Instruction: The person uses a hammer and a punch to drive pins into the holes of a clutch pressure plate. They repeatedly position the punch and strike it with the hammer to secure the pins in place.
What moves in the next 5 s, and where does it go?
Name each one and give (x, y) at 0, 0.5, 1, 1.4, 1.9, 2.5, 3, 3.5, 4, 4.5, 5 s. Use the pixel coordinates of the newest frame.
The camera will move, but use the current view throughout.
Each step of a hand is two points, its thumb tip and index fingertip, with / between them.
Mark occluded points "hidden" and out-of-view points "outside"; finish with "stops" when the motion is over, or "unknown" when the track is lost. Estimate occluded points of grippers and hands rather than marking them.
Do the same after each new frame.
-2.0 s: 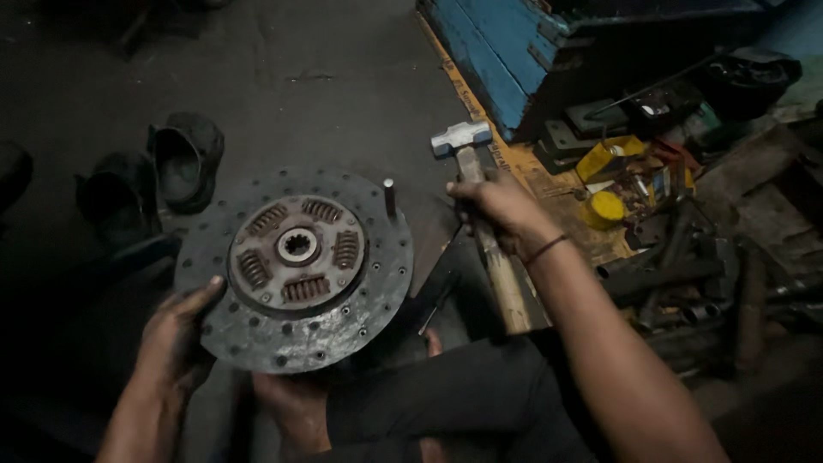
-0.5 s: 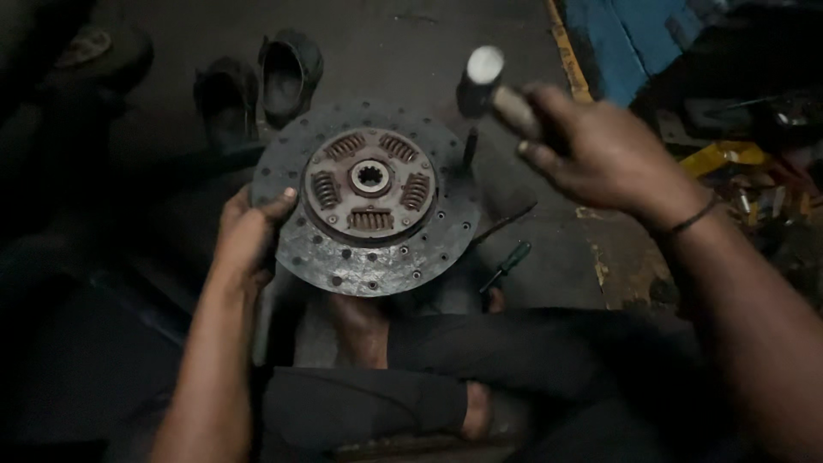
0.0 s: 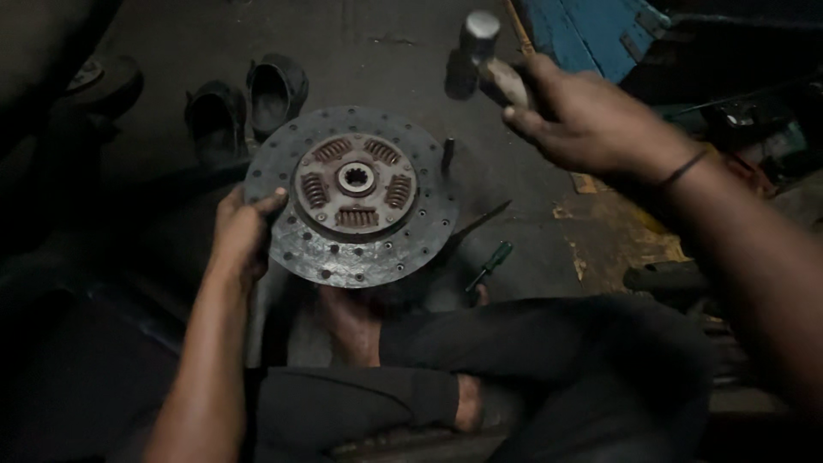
round clutch plate with springs: (354, 193) (355, 194) (356, 194) (356, 194) (356, 195) (354, 196) (353, 197) (354, 198) (352, 205) (322, 198) (282, 164)
wooden-handled hammer: (527, 98) (546, 50) (544, 119) (526, 108) (599, 42) (606, 31) (629, 31) (565, 122) (521, 192) (520, 207) (511, 230)
steel punch: (447, 156) (447, 156) (447, 156) (447, 156) (447, 156) (447, 156) (447, 156) (447, 156) (447, 156) (425, 157) (464, 153)
left hand: (282, 191)/(278, 178) (283, 192)/(282, 176) (287, 191)/(283, 175) (284, 192)/(277, 178) (285, 192)/(281, 177) (281, 198)/(275, 184) (282, 197)/(277, 184) (285, 194)/(281, 182) (268, 191)/(284, 194) (219, 195)/(244, 197) (167, 225)/(141, 221)
right hand: (508, 122)/(523, 88) (538, 76)/(549, 40) (530, 152)/(545, 114) (514, 112)/(527, 84) outside outside (574, 26)/outside (558, 149)/(559, 118) (491, 182)/(506, 177) (487, 186)/(498, 178) (510, 157)/(482, 188)

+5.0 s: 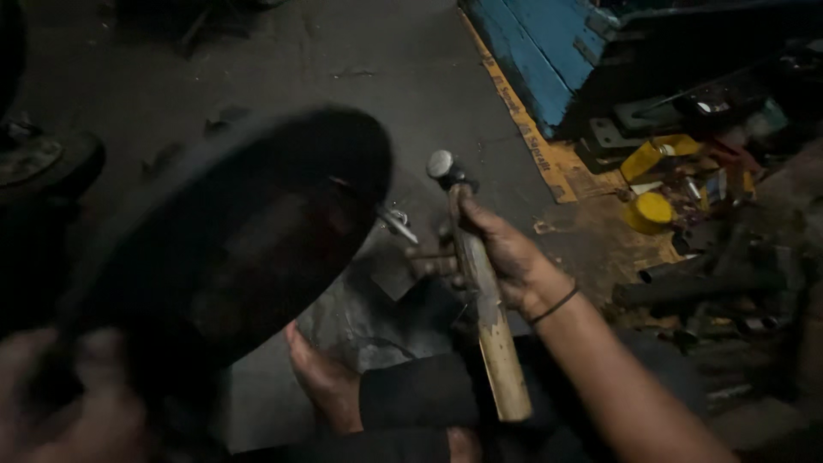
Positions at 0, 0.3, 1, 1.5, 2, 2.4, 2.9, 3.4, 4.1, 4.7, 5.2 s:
round clutch plate with springs: (231, 244) (347, 324) (314, 305) (360, 261) (357, 231) (360, 231) (369, 227) stops
wooden-handled hammer: (480, 277) (506, 295) (480, 254) (497, 242) (480, 247) (500, 195) (525, 152) (543, 138) (520, 134) (530, 136) (520, 151)
left hand: (108, 335)/(83, 333) (198, 346)/(175, 331) (51, 311)/(139, 278) (253, 255)/(263, 248) (267, 213)/(266, 224) (277, 204)/(246, 221) (284, 208)/(268, 230) (289, 205)/(271, 231) (289, 203)/(274, 232) (283, 202)/(265, 225) (286, 205)/(267, 232)
right hand: (467, 203)/(445, 235) (475, 214)/(450, 221) (458, 237)/(447, 216) (460, 224)/(470, 207) (453, 216)/(457, 203) (467, 210)/(491, 178) (491, 158)/(482, 137) (508, 149)/(501, 134) (509, 152)/(499, 127) (516, 152)/(507, 133) (492, 164)/(479, 148)

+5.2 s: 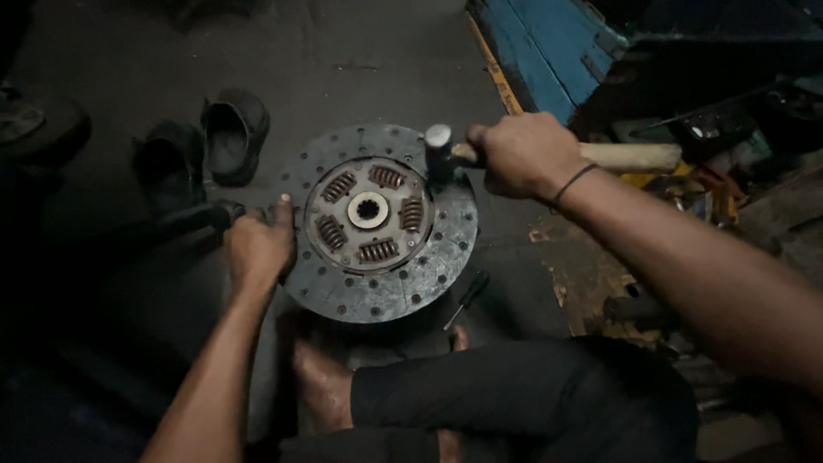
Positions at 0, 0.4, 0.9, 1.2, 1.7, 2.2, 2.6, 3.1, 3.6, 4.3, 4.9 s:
wooden-handled hammer: (530, 157) (538, 58) (535, 115) (502, 193) (503, 181) (557, 85) (560, 118) (548, 120) (547, 147) (507, 236) hidden
left hand: (291, 191)/(267, 217) (289, 196)/(266, 217) (288, 193)/(263, 216) (288, 188)/(257, 218) (294, 189)/(256, 215) (324, 170)/(270, 207) (333, 166)/(278, 197) (338, 162)/(281, 193) (336, 163)/(278, 185) (334, 168)/(280, 194) (334, 172)/(285, 194)
right hand: (502, 168)/(490, 151) (506, 77)/(505, 29) (521, 134)/(522, 97) (463, 184)/(479, 157) (479, 192)/(490, 159) (523, 59)/(532, 56) (546, 131)/(539, 97) (541, 133)/(533, 100) (516, 151)/(502, 134) (488, 245)/(501, 237) (460, 333)/(469, 324)

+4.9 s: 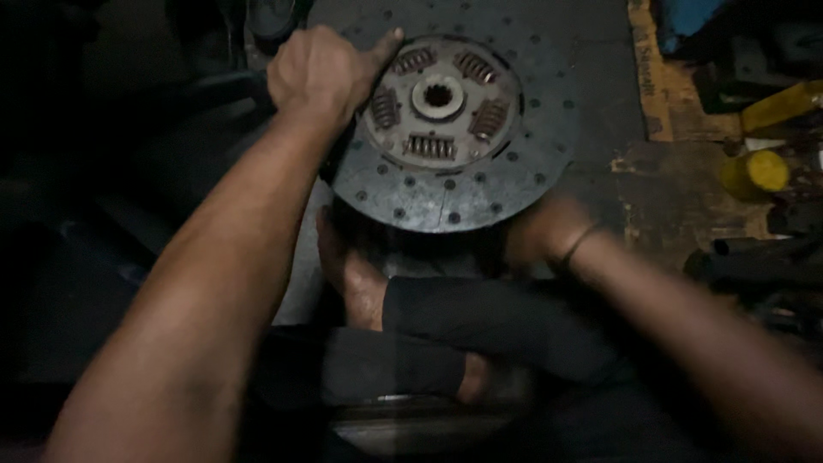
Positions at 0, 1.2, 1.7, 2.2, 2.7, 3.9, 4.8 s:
steel punch: hidden hidden hidden hidden (589, 60) (569, 61) (571, 48)
left hand: (401, 37)/(338, 61) (399, 37)/(338, 80) (400, 36)/(334, 70) (403, 37)/(336, 71) (402, 38)/(336, 84) (399, 33)/(336, 75) (400, 40)/(337, 84)
right hand: (512, 257)/(522, 249) (409, 402)/(415, 391) (410, 409)/(413, 396) (541, 110)/(532, 99) (606, 33)/(618, 33) (589, 49)/(579, 41) outside/(597, 10)

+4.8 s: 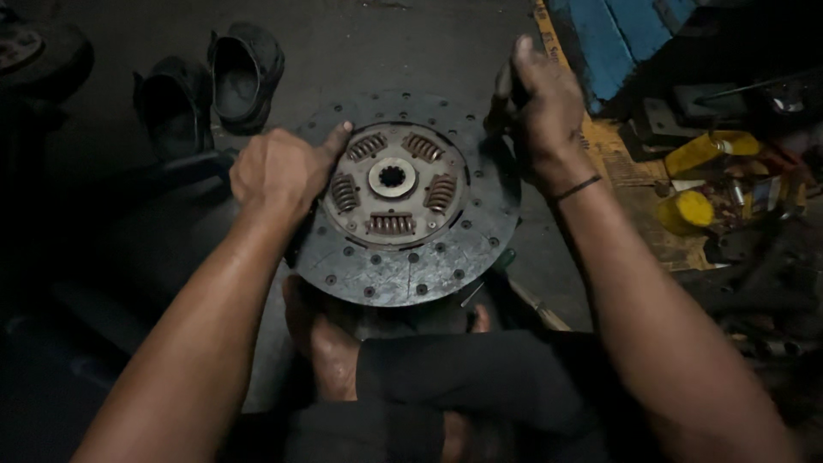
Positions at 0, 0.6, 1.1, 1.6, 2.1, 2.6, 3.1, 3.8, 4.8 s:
steel punch: (496, 126) (500, 126) (503, 132) (509, 147) (523, 165) (541, 146) hidden hidden hidden
left hand: (349, 128)/(295, 168) (350, 126)/(301, 172) (438, 84)/(383, 64) (430, 94)/(382, 109) (430, 90)/(383, 106) (413, 83)/(367, 109) (414, 77)/(368, 103) (415, 78)/(372, 114) (415, 80)/(374, 105)
right hand: (528, 38)/(512, 95) (538, 53)/(514, 105) (555, 87)/(527, 135) (527, 96)/(513, 125) (522, 152)/(514, 180) (540, 161)/(532, 158) (534, 135)/(526, 123) (522, 137)/(517, 121) (515, 135)/(543, 139)

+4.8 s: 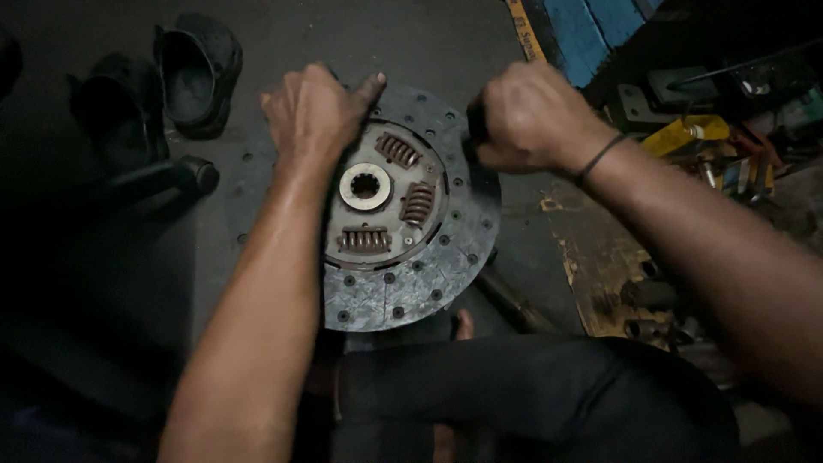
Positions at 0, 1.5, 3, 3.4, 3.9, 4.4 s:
steel punch: hidden (484, 132) (482, 172) (488, 168) (538, 173) (510, 161)
left hand: (382, 84)/(340, 112) (376, 86)/(332, 113) (403, 115)/(385, 83) (469, 194)/(457, 160) (466, 186)/(443, 171) (432, 119)/(434, 141)
right hand: (488, 138)/(517, 140) (550, 15)/(544, 80) (558, 71)/(539, 112) (573, 69)/(549, 110) (564, 53)/(579, 86) (469, 144)/(472, 139)

